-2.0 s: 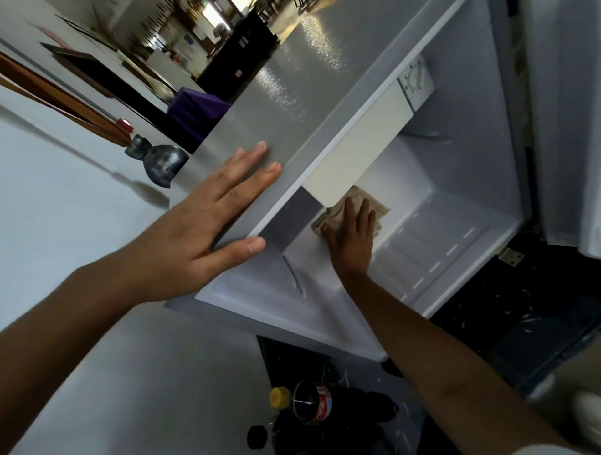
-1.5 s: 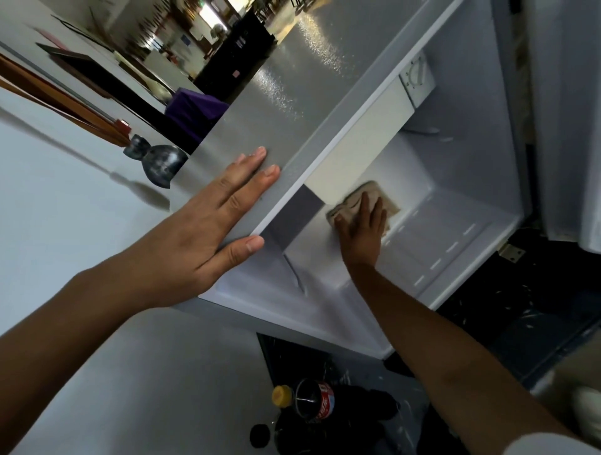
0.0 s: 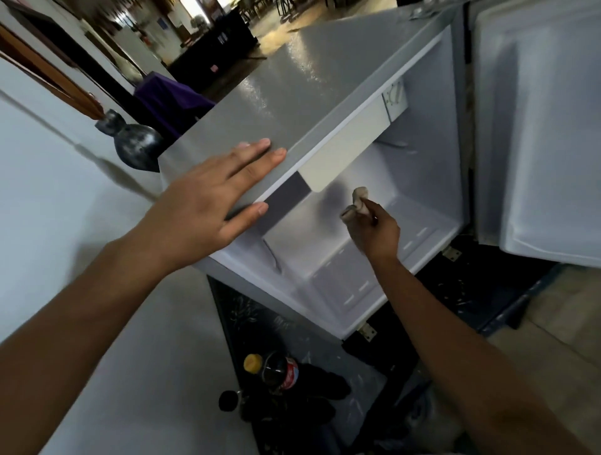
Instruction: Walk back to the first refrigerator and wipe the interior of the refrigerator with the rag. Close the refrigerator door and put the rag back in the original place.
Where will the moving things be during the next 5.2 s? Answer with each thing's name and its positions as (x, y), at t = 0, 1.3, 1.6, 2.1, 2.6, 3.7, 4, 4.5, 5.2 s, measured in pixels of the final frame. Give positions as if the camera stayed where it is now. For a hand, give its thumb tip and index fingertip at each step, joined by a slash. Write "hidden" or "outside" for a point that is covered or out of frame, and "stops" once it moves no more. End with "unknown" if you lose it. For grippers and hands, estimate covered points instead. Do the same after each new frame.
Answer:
beige cloth rag: (357, 205) outside hidden hidden hidden outside outside outside outside
gray mini refrigerator door: (543, 136) (543, 136) (543, 136) (557, 132) (595, 146) (538, 222) (461, 226) (421, 184) (378, 206)
right hand: (354, 213)/(356, 203) outside unknown

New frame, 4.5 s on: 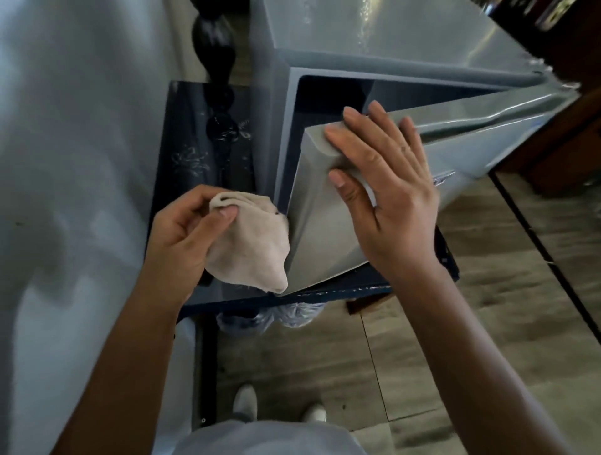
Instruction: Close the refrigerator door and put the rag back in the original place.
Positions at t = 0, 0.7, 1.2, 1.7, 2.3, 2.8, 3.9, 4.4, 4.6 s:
beige cloth rag: (249, 242) (243, 232) (319, 226) (524, 359) outside outside outside (536, 203) (510, 208)
gray mini refrigerator door: (427, 169) (397, 157) (384, 177) stops
left hand: (232, 207)/(245, 202) (219, 195)/(231, 189) (314, 161)/(332, 169) (577, 313)/(556, 319) outside outside outside (538, 191)/(528, 196) (503, 208)/(502, 200)
right hand: (342, 164)/(343, 131) (286, 110)/(302, 59) (374, 151)/(357, 120) (549, 377)/(545, 341) outside outside outside (539, 209)/(544, 202) (512, 208)/(519, 203)

